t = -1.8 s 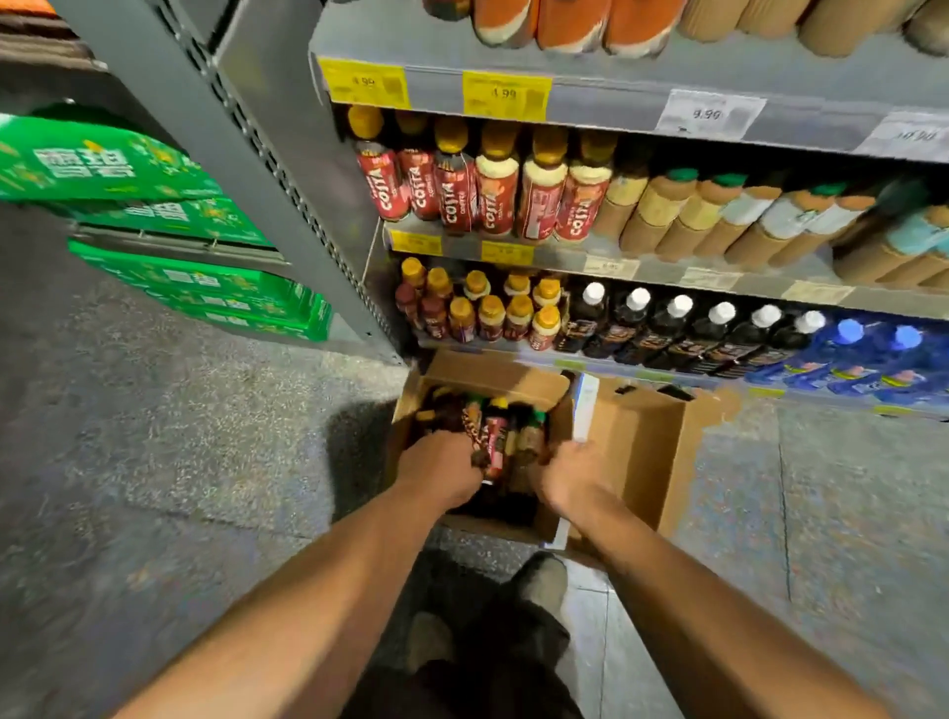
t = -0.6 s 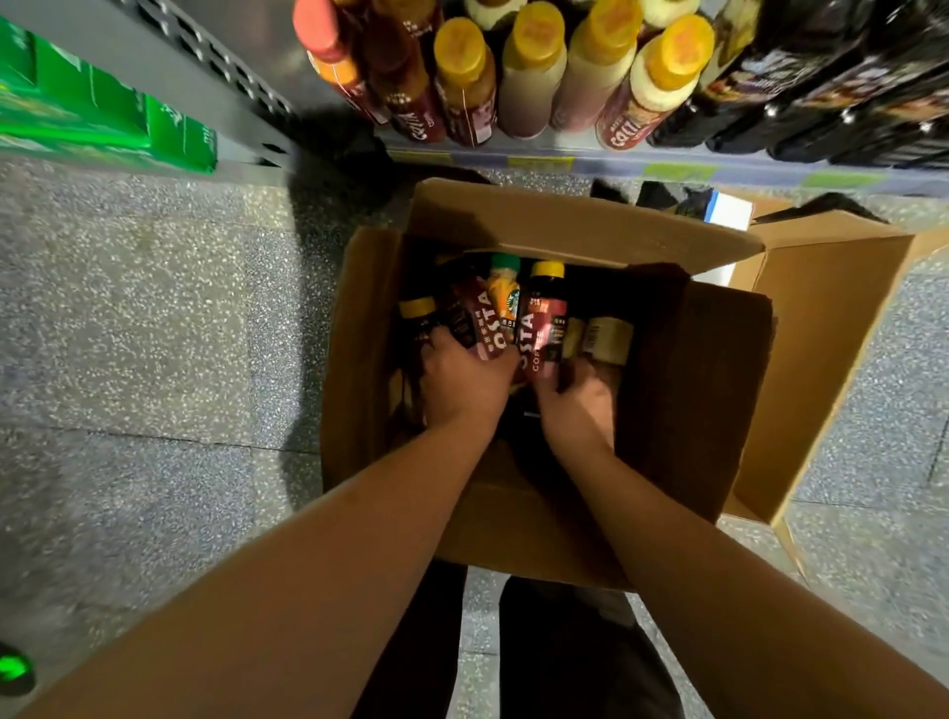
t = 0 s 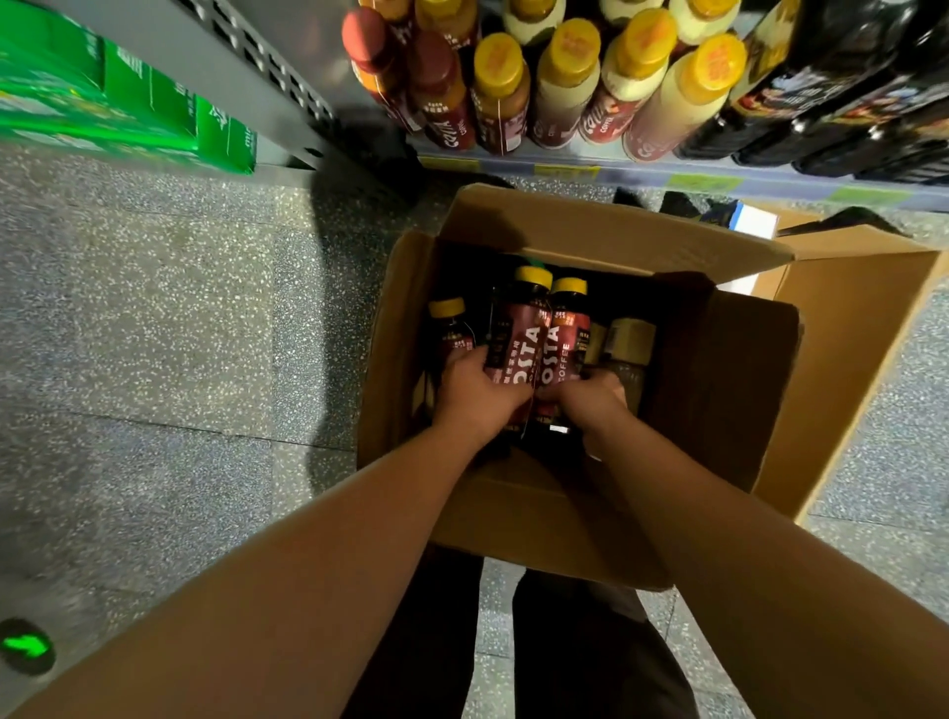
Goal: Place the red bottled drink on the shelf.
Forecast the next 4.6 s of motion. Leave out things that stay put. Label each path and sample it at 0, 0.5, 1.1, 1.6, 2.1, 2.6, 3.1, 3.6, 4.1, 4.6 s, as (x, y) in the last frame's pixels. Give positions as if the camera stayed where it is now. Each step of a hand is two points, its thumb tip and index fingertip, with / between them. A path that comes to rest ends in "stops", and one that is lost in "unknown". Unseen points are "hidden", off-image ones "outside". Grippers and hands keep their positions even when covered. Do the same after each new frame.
red Costa coffee bottle: (520, 344) (552, 345) hidden hidden hidden hidden hidden hidden hidden hidden
red Costa coffee bottle: (562, 351) (615, 356) hidden hidden hidden hidden hidden hidden hidden hidden
left hand: (535, 380)/(507, 349) (554, 400)/(522, 335) unknown
right hand: (540, 392)/(565, 378) (573, 427)/(596, 380) unknown

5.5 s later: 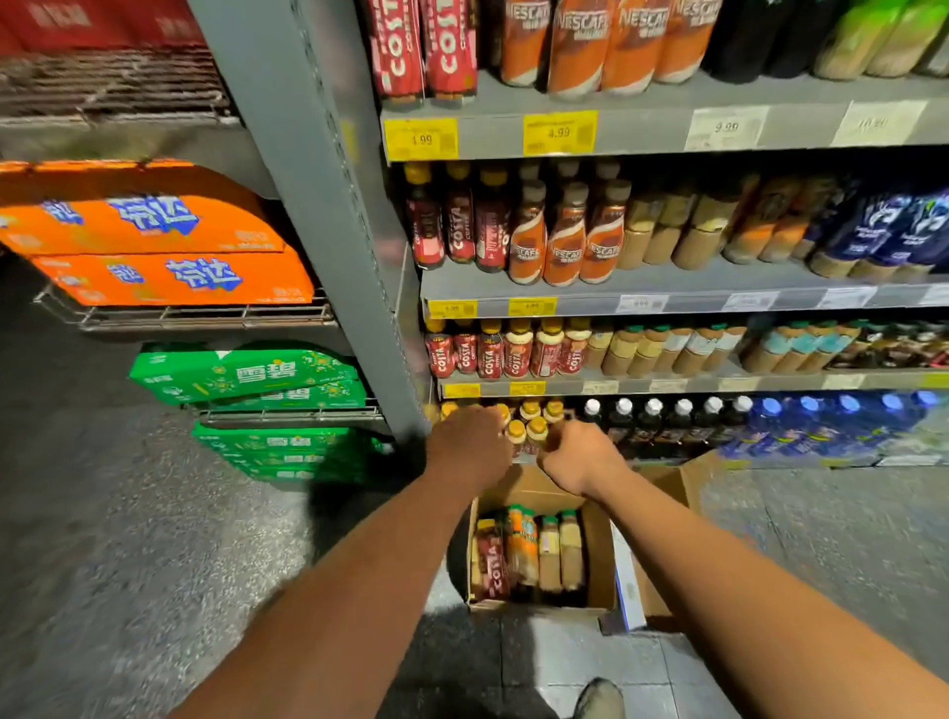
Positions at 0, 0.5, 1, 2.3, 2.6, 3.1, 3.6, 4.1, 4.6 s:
red Costa coffee bottle: (491, 559) (491, 559) (494, 547) (526, 445) (535, 344) (549, 214) (517, 129) outside (523, 40)
left hand: (499, 431)/(494, 439) (521, 501)/(518, 505) (504, 563)/(485, 552) (552, 458)/(524, 441) (558, 373)/(526, 353) (587, 232)/(561, 204) (533, 99)/(516, 92) outside/(472, 20) outside/(461, 17)
right hand: (546, 459)/(561, 465) (572, 519)/(570, 521) (539, 581)/(540, 577) (531, 489)/(529, 462) (540, 400)/(539, 378) (561, 280)/(558, 248) (523, 185)/(520, 159) (505, 27)/outside (489, 65)/(497, 33)

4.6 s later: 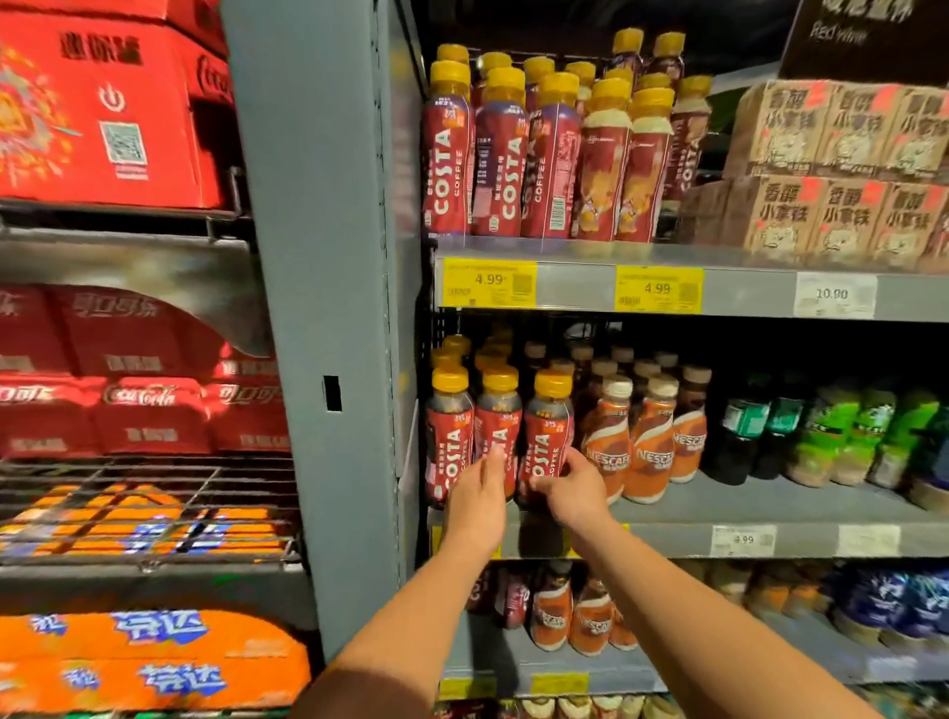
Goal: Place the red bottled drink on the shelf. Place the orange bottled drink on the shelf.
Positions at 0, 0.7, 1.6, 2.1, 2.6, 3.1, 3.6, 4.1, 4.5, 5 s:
red Costa coffee bottle: (546, 437) (530, 449) stops
left hand: (494, 445)/(515, 462) (524, 507)/(514, 489) outside outside outside outside outside outside outside outside
right hand: (529, 480)/(535, 456) (571, 518)/(573, 511) outside outside outside outside outside outside outside outside

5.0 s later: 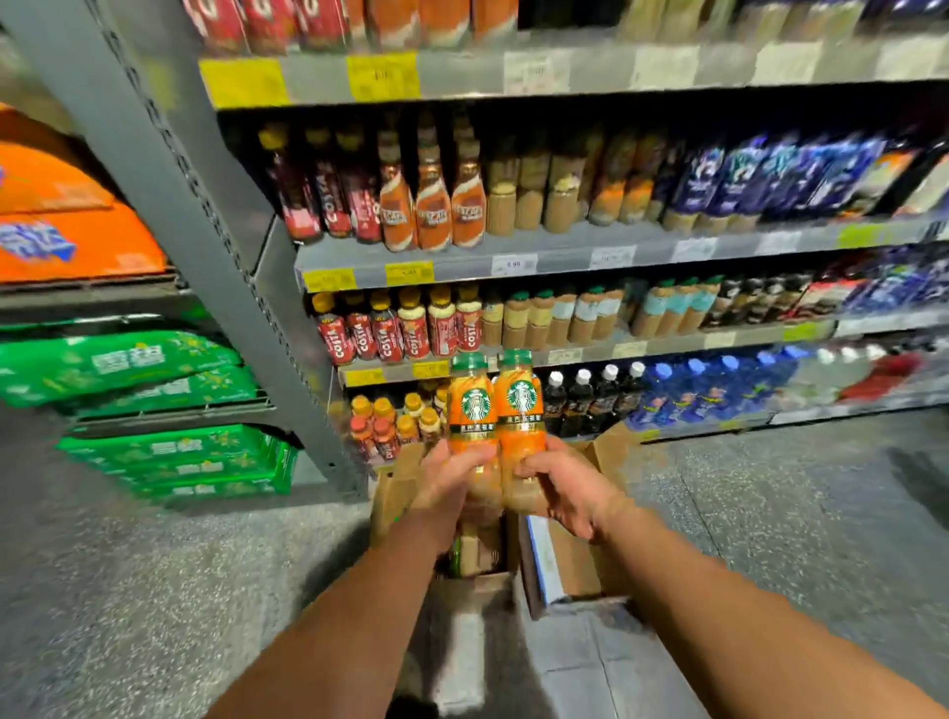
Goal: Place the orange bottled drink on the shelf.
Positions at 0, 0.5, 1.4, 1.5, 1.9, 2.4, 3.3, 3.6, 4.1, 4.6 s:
orange Starbucks bottle: (473, 430) (541, 339) (647, 199) (657, 200) (656, 201) (644, 189) (623, 192) stops
orange Starbucks bottle: (520, 427) (607, 334) (699, 211) (706, 212) (697, 206) (684, 182) (657, 190) stops
left hand: (498, 449)/(495, 443) (595, 354)/(565, 339) (675, 212)/(660, 208) (683, 214)/(667, 207) (672, 231)/(656, 208) (667, 207)/(642, 188) (635, 203)/(608, 182) (637, 205)/(617, 193) (589, 261)/(583, 266) (515, 389)/(506, 399)
right hand: (512, 476)/(501, 448) (585, 394)/(575, 354) (676, 244)/(677, 225) (685, 244)/(688, 226) (685, 241)/(684, 225) (672, 217)/(675, 196) (643, 215)/(648, 199) (647, 215)/(657, 202) (614, 285)/(618, 285) (552, 391)/(567, 390)

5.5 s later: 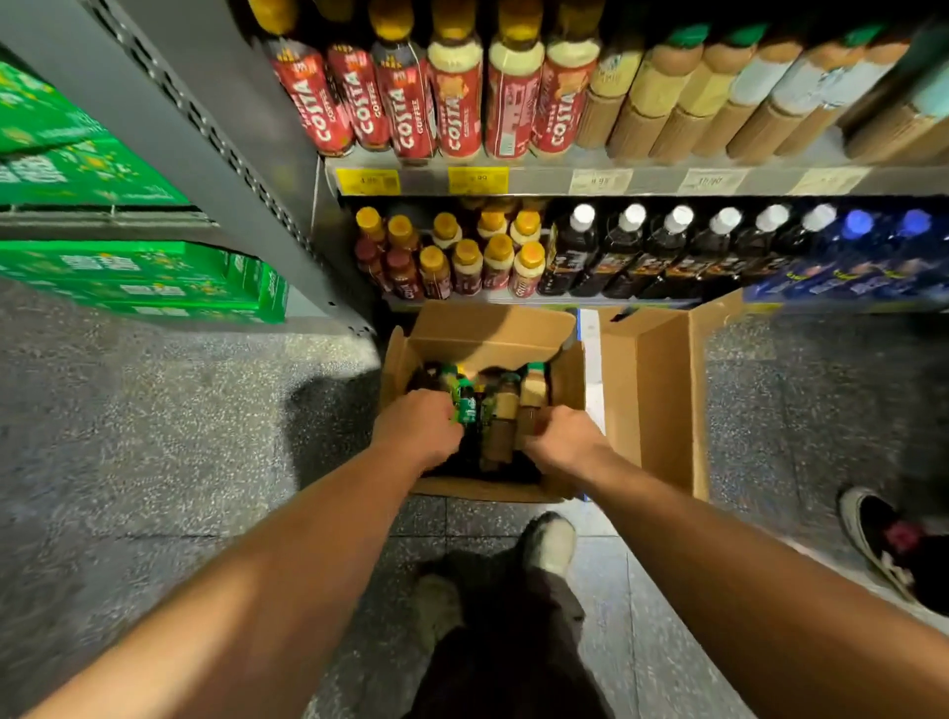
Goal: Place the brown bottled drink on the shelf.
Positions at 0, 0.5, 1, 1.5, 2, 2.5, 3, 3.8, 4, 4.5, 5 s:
brown Starbucks latte bottle: (501, 421) (501, 421) (506, 419) (489, 422) (489, 382) (499, 403) (451, 326) (504, 86) outside outside outside
brown Starbucks latte bottle: (531, 403) (531, 403) (533, 412) (519, 415) (537, 384) (576, 410) (570, 329) (743, 159) outside outside outside
left hand: (457, 421)/(449, 425) (485, 420)/(481, 415) (510, 437)/(500, 429) (492, 437)/(482, 436) (507, 409)/(483, 385) (524, 430)/(515, 413) (501, 389)/(521, 330) unknown
right hand: (526, 435)/(534, 438) (519, 426)/(532, 422) (511, 430)/(539, 427) (503, 438)/(523, 427) (501, 414)/(525, 396) (562, 475)/(550, 415) (510, 382)/(493, 324) unknown

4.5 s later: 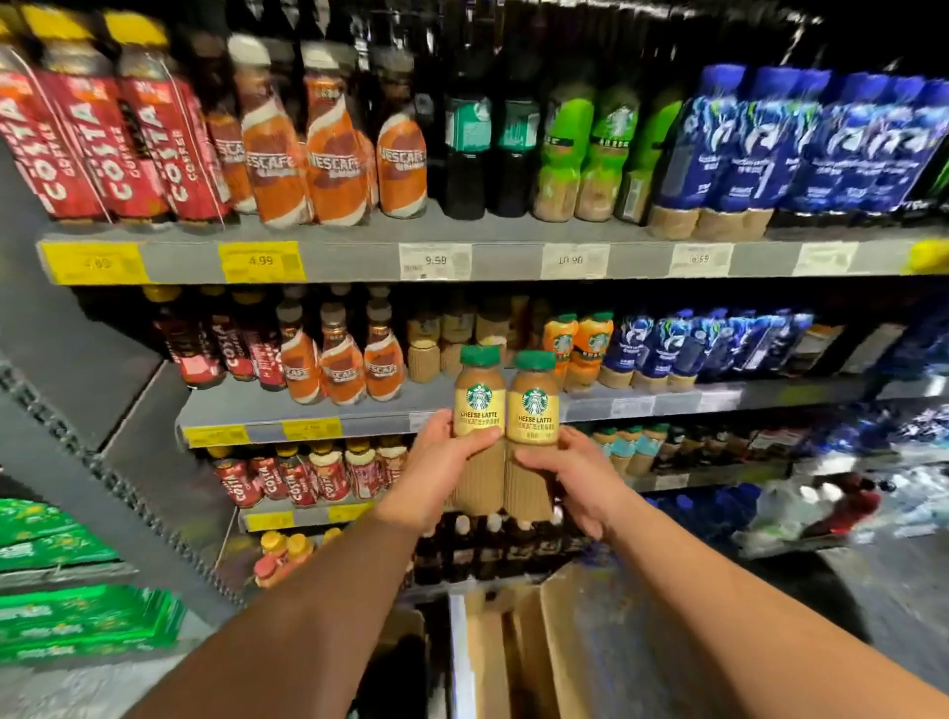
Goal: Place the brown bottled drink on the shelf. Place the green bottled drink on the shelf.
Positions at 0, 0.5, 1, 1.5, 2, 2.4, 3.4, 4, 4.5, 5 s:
brown Starbucks latte bottle: (479, 427) (467, 358) (470, 355) (471, 355) (478, 347) (478, 347) hidden hidden hidden hidden
brown Starbucks latte bottle: (531, 433) (510, 354) (512, 360) (513, 356) (518, 342) (518, 342) hidden hidden hidden hidden
brown Starbucks latte bottle: outside outside outside outside outside outside outside outside outside (325, 673)
orange Starbucks bottle: outside outside outside outside outside outside outside (395, 710) (397, 715) (373, 688)
left hand: (501, 432)/(488, 413) (476, 368)/(466, 346) (478, 361)/(466, 345) (471, 387)/(447, 356) (388, 538)/(388, 540) (286, 696)/(285, 695) outside outside outside (343, 675)/(335, 666)
right hand: (502, 447)/(514, 424) (489, 373)/(497, 349) (489, 378)/(500, 355) (496, 392)/(510, 373) (429, 539)/(432, 541) (345, 679)/(350, 683) outside outside/(407, 718) outside outside/(373, 712)

